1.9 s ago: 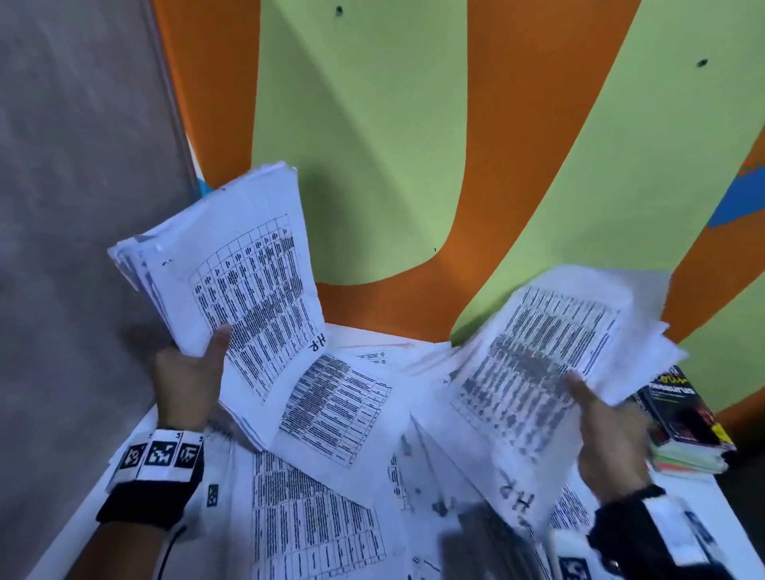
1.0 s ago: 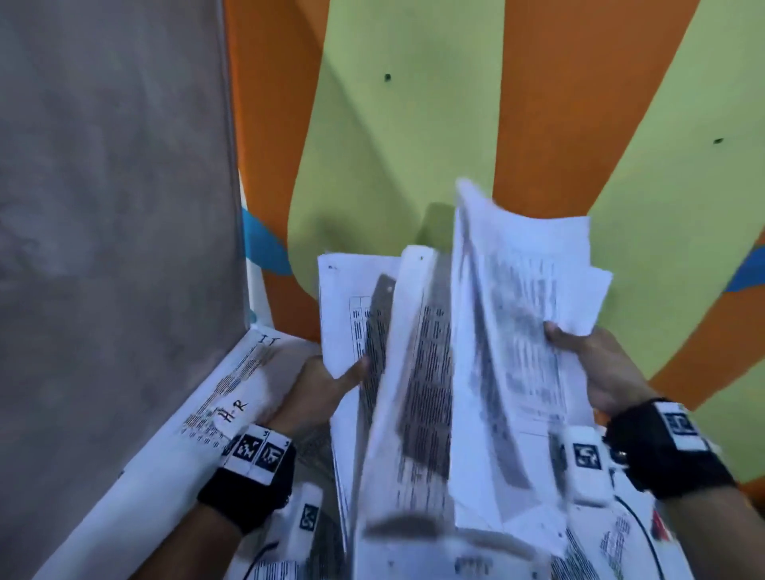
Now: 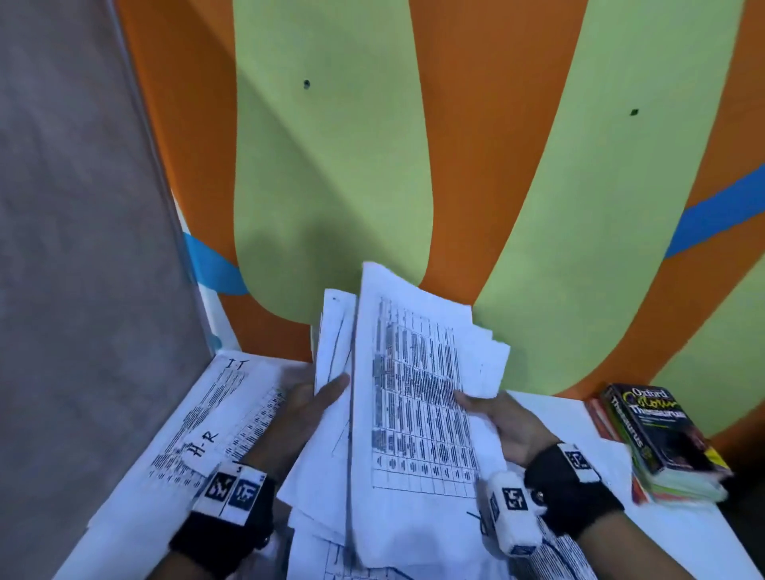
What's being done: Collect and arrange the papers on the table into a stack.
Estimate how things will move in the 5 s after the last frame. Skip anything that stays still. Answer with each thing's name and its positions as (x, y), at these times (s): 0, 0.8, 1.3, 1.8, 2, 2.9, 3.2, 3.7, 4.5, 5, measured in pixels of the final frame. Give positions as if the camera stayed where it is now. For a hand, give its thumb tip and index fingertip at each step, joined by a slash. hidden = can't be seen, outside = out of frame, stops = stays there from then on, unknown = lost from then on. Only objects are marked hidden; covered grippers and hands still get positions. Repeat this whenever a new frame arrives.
thick stack of printed papers: (388, 413) (419, 351) (427, 384) (429, 398) (431, 375) (382, 365) (318, 359) (224, 340) (119, 389) (117, 390)
printed sheet marked IT: hidden (530, 538) (530, 538) (530, 538) (530, 538) (516, 547) (519, 545) (530, 425) (339, 488) (319, 534)
printed sheets marked H-R: (239, 442) (239, 442) (239, 442) (239, 442) (239, 442) (239, 442) (239, 442) (239, 442) (239, 442) (293, 413)
left hand: (362, 387)/(363, 386) (388, 353)/(362, 353) (397, 364)/(382, 322) (404, 375)/(383, 340) (402, 344)/(391, 328) (357, 365)/(321, 393) (303, 367)/(272, 401) (212, 359)/(198, 397) (103, 415)/(86, 486) (108, 414)/(90, 483)
right hand: (451, 403)/(441, 382) (485, 354)/(501, 306) (490, 353)/(520, 304) (487, 367)/(494, 340) (493, 353)/(505, 326) (499, 467)/(521, 445) (522, 522)/(566, 492) (551, 382)/(562, 380) (354, 417)/(353, 394) (362, 465)/(379, 479)

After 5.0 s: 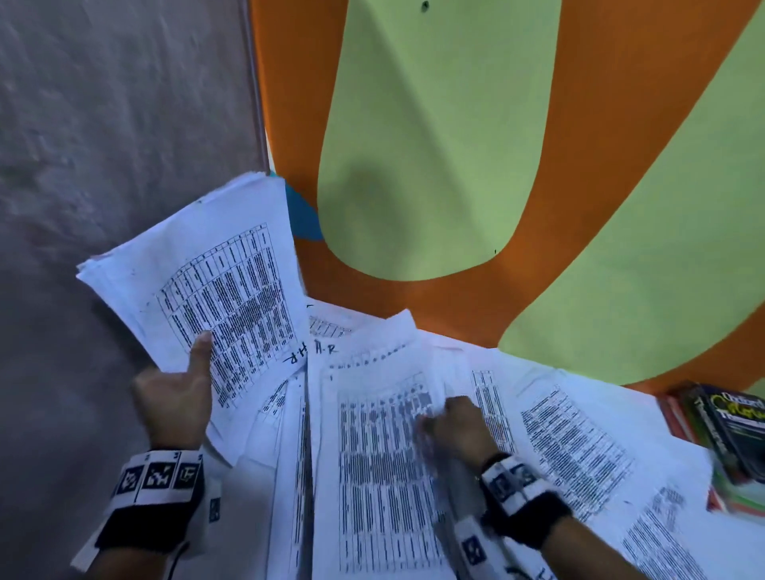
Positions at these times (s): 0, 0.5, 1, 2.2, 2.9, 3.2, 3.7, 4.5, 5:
thick stack of printed papers: (215, 311) (221, 309) (239, 308) (425, 350) (431, 339) (441, 341) (515, 326) (514, 368) (534, 375)
printed sheet marked IT: (382, 472) (370, 475) (406, 428) (636, 300) (618, 319) (530, 368) (547, 340) hidden hidden
printed sheets marked H-R: (365, 359) (368, 356) (466, 323) (574, 122) (738, 99) (651, 217) (700, 158) hidden hidden
left hand: (208, 331)/(191, 389) (213, 332)/(198, 381) (228, 328)/(201, 385) (436, 326)/(418, 315) (428, 326)/(430, 314) (455, 337)/(449, 320) (475, 334)/(448, 313) (481, 335)/(451, 324) (518, 316)/(525, 281)
right hand: (421, 419)/(438, 434) (399, 441)/(419, 426) (448, 399)/(469, 421) (628, 237)/(688, 224) (657, 288)/(639, 291) (568, 356)/(552, 349) (577, 329)/(579, 305) (578, 346)/(604, 310) (594, 342)/(612, 314)

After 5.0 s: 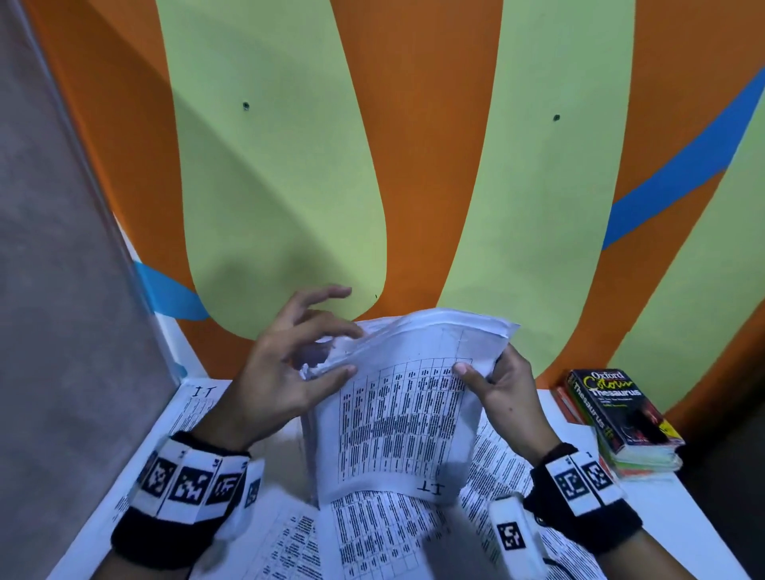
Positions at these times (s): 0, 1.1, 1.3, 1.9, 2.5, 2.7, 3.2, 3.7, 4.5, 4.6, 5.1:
thick stack of printed papers: (400, 413) (388, 395) (390, 409) (356, 387) (295, 364) (301, 370) (319, 381) (291, 386) (180, 398) (171, 404) (146, 398)
printed table sheet: (388, 532) (388, 532) (388, 532) (388, 532) (448, 461) (500, 467) (472, 477) (478, 463) (358, 567) (320, 578) (283, 565)
left hand: (360, 366)/(361, 333) (353, 385)/(342, 357) (360, 397)/(350, 376) (325, 391)/(311, 411) (270, 373)/(252, 397) (274, 376)/(246, 408) (290, 391)/(267, 419) (269, 398)/(248, 424) (156, 415)/(131, 453) (148, 421)/(126, 464) (126, 420)/(104, 469)
right hand: (456, 364)/(463, 337) (445, 374)/(455, 339) (443, 388)/(450, 353) (410, 473)/(447, 445) (483, 466)/(489, 482) (512, 486)/(542, 505) (511, 498)/(553, 464) (525, 453)/(535, 439) (420, 447)/(437, 446) (389, 500)/(409, 493) (357, 546)/(357, 532)

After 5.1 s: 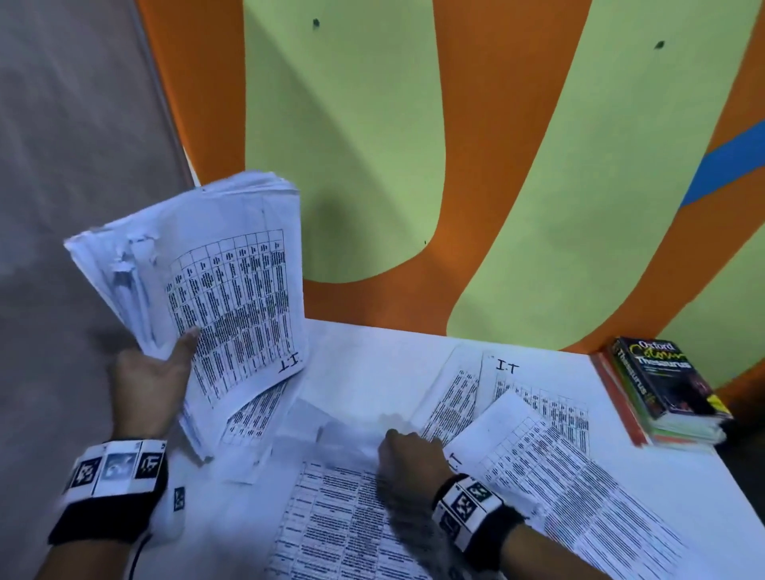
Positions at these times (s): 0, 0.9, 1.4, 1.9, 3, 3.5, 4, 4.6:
thick stack of printed papers: (215, 311) (402, 314) (433, 293) (450, 336) (450, 351) (450, 338) (448, 337) (380, 310)
printed sheet marked IT: (562, 496) (562, 496) (562, 496) (562, 496) (562, 496) (562, 496) (562, 496) (566, 467)
left hand: (199, 328)/(181, 367) (370, 313)/(358, 293) (397, 307)/(388, 293) (422, 311)/(412, 315) (382, 259)/(393, 271) (422, 305)/(401, 275) (425, 334)/(403, 332) (357, 315)/(336, 329)
right hand: (392, 467)/(392, 455) (476, 320)/(461, 320) (502, 305)/(515, 274) (521, 275)/(534, 225) (516, 318)/(510, 315) (499, 335)/(521, 297) (497, 351)/(515, 314) (570, 473)/(585, 463)

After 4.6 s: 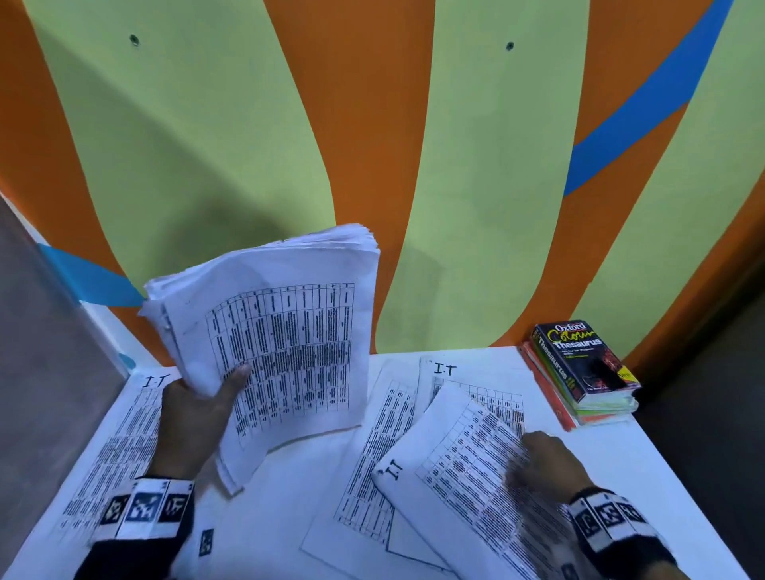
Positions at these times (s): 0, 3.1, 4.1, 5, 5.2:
thick stack of printed papers: (281, 353) outside (307, 364) (371, 395) (370, 395)
printed sheet marked IT: (490, 490) (98, 486) (310, 348) hidden hidden
left hand: (250, 368)/(234, 383) outside (242, 385)/(245, 368) unknown
right hand: (508, 476)/(520, 463) (183, 437)/(192, 437) (365, 335)/(386, 327) (455, 485)/(470, 474) (419, 377)/(438, 376)

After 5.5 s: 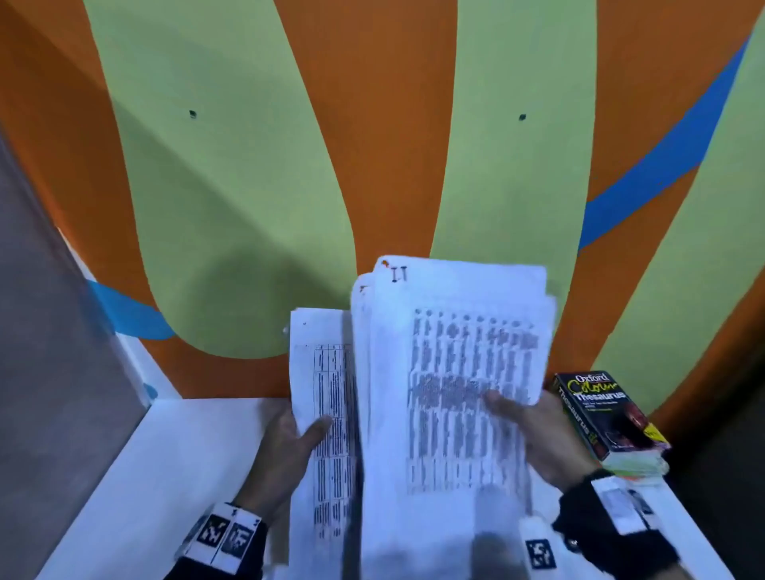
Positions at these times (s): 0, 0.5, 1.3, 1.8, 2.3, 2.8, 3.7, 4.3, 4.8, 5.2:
thick stack of printed papers: (394, 425) (380, 434) (400, 438) (399, 409) (401, 359) (397, 404) (399, 406) (393, 403) (398, 396) (386, 416)
left hand: (334, 412)/(334, 392) (336, 404)/(333, 374) (321, 387)/(350, 384) (361, 413)/(345, 378) (360, 355)/(330, 377) (365, 366)/(338, 343) (360, 380)/(348, 369) (358, 399)/(346, 387) (336, 373)/(284, 285) (310, 385)/(306, 377)
right hand: (478, 390)/(485, 368) (486, 387)/(479, 381) (436, 428)/(437, 408) (442, 402)/(467, 354) (451, 377)/(470, 359) (442, 384)/(474, 350) (446, 379)/(464, 350) (443, 408)/(457, 377) (460, 382)/(472, 385) (478, 401)/(486, 380)

